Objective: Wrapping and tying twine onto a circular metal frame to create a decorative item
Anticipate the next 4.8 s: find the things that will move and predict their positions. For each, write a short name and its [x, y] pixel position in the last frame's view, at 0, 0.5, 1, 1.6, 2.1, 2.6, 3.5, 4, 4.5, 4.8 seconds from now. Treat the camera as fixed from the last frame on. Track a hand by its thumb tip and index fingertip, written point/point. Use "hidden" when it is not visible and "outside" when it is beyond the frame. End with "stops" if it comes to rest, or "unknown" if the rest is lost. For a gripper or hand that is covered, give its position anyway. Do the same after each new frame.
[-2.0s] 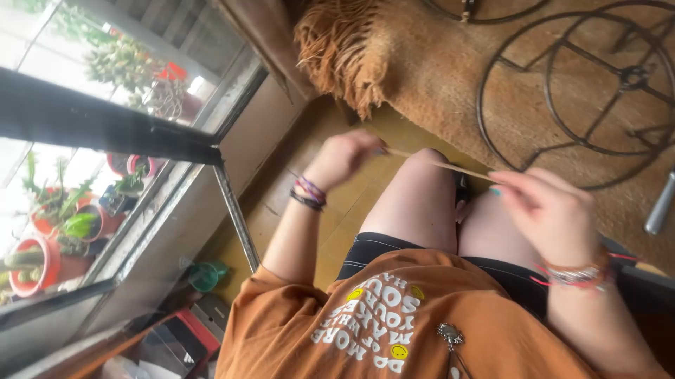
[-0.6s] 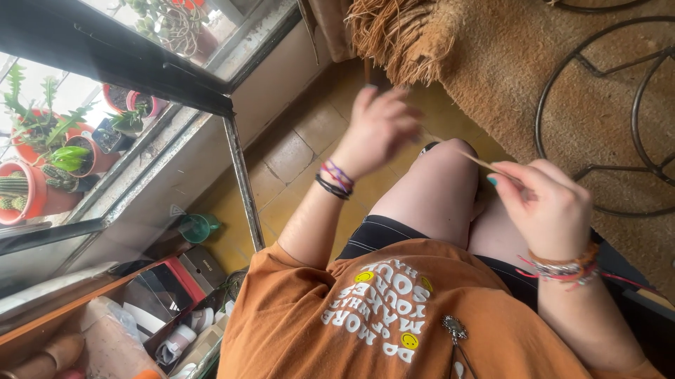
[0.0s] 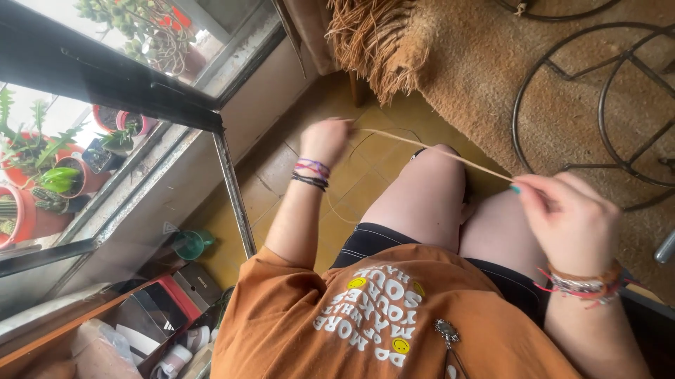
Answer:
black-handled scissors: hidden hidden hidden outside [617, 315] [533, 258] outside outside stops
length of tan twine: [432, 148] [430, 153] [487, 211] [607, 248] [616, 235] [552, 243] [634, 284] [633, 244] [590, 216] [576, 237]
left hand: [352, 137]/[356, 136] [344, 131]/[349, 131] [479, 215]/[480, 208] [598, 245]/[583, 256] [608, 234]/[590, 245] [544, 256]/[535, 261] [608, 299]/[599, 314] [621, 266]/[609, 284] [607, 230]/[626, 230] [593, 225]/[594, 241]
right hand: [519, 186]/[517, 179] [528, 188]/[530, 181] [502, 214]/[499, 207] outside [614, 340]/[607, 309] [510, 286]/[521, 263] outside [617, 261]/[578, 266] [578, 244]/[548, 247] [574, 242]/[548, 251]

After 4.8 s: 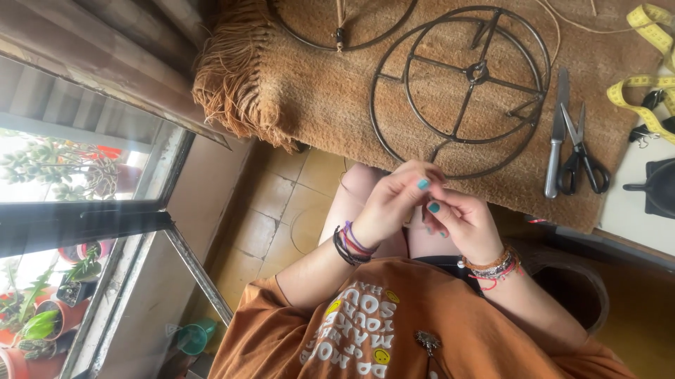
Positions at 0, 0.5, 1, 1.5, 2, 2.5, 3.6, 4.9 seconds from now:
length of tan twine: [427, 195] [399, 224] [389, 192] [395, 178] [398, 174] [402, 200] [409, 178] [466, 193]
left hand: [426, 182]/[437, 193] [315, 149]/[312, 134] [323, 170]/[324, 170] [322, 167]/[318, 162] [329, 162]/[322, 154] [339, 174]/[339, 164] [328, 168]/[320, 174] [444, 200]/[449, 198]
right hand: [431, 199]/[420, 213] [471, 216]/[462, 209] [474, 204]/[467, 198] [471, 199]/[465, 194] [472, 204]/[465, 197] [467, 207]/[458, 201] [503, 198]/[497, 190] [584, 188]/[613, 165]

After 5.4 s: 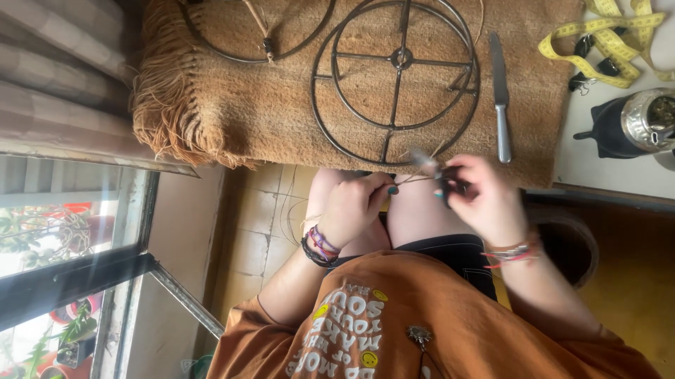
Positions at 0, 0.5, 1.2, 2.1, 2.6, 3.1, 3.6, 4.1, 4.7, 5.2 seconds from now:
black-handled scissors: [440, 174] [508, 147] [408, 218] [447, 187] [525, 80] [519, 71] stops
length of tan twine: [406, 180] [407, 179] [358, 184] [389, 203] [399, 180] [373, 175] [233, 116] [280, 47] [302, 42] [318, 39]
length of tan twine: hidden hidden hidden [416, 176] [425, 145] [390, 172] [387, 27] outside outside outside
left hand: [385, 193]/[390, 188] [343, 196]/[347, 193] [352, 194]/[353, 185] [370, 204]/[378, 202] [383, 197]/[398, 187] [357, 179]/[366, 179] [229, 105]/[235, 109] outside outside [313, 49]/[318, 34]
right hand: [453, 186]/[456, 160] [499, 168]/[519, 145] [404, 248]/[405, 234] [423, 212]/[425, 199] [540, 108]/[544, 100] [402, 169]/[393, 165] outside outside outside outside

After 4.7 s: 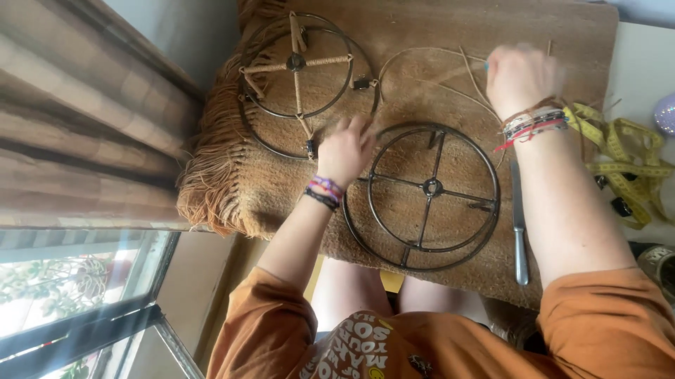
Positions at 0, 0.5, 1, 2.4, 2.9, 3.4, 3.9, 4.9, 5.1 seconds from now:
length of tan twine: [331, 164] [345, 158] [343, 163] [319, 167] [391, 197] [422, 236] [351, 247] [377, 242] [390, 246]
length of tan twine: [448, 77] [485, 101] [485, 112] [479, 134] stops
left hand: [368, 129]/[367, 120] [340, 166]/[346, 153] [340, 175]/[344, 164] [311, 180]/[314, 168] [325, 214]/[325, 220] [406, 256]/[420, 239] [389, 222]/[391, 213] [424, 205]/[422, 206] [425, 205]/[426, 206]
right hand: [503, 49]/[502, 59] [650, 80]/[628, 58] [519, 156]/[513, 145] [333, 115]/[312, 80] [457, 185]/[456, 187] [427, 232]/[426, 233] [420, 246]/[432, 244] [436, 226]/[435, 215] [422, 217]/[421, 212]

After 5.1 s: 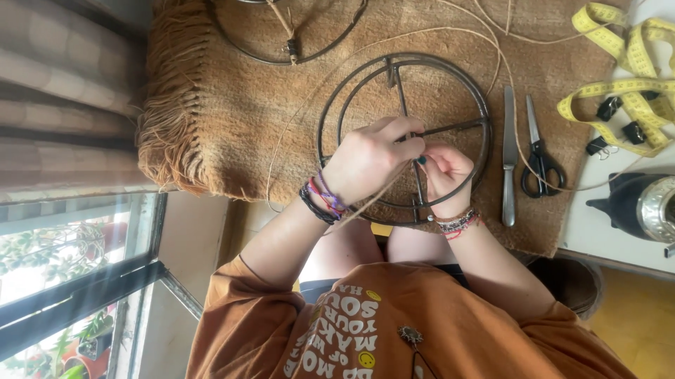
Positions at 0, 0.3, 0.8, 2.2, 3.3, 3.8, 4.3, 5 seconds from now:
length of tan twine: [380, 195] [372, 185] [374, 184] [363, 196] [375, 182] [359, 180] [362, 203] [355, 207]
left hand: [418, 149]/[419, 151] [412, 155]/[416, 152] [411, 153]/[407, 155] [395, 172]/[399, 166] [369, 192]/[365, 197] [312, 179]/[313, 183] [291, 167]/[294, 138] [285, 153]/[274, 148]
right hand: [420, 157]/[419, 151] [420, 158]/[421, 154] [430, 184]/[425, 155] [433, 192]/[421, 162] [424, 188]/[414, 157] stops

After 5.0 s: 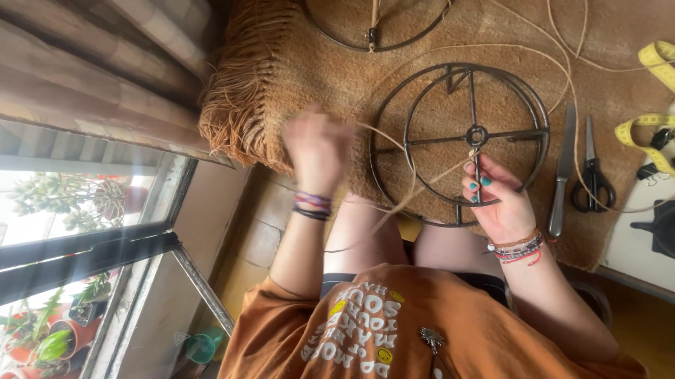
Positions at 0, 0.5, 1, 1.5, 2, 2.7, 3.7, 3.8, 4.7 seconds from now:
length of tan twine: [411, 195] [403, 190] [399, 186] [410, 180] [394, 195] [446, 181] [467, 163] [467, 163] [480, 162]
left hand: [353, 132]/[344, 126] [335, 128]/[330, 125] [336, 133]/[336, 109] [368, 135]/[373, 126] [330, 136]/[331, 128] [414, 189]/[432, 175] [459, 153]/[453, 154] [464, 156]/[456, 156] [485, 161]/[484, 154]

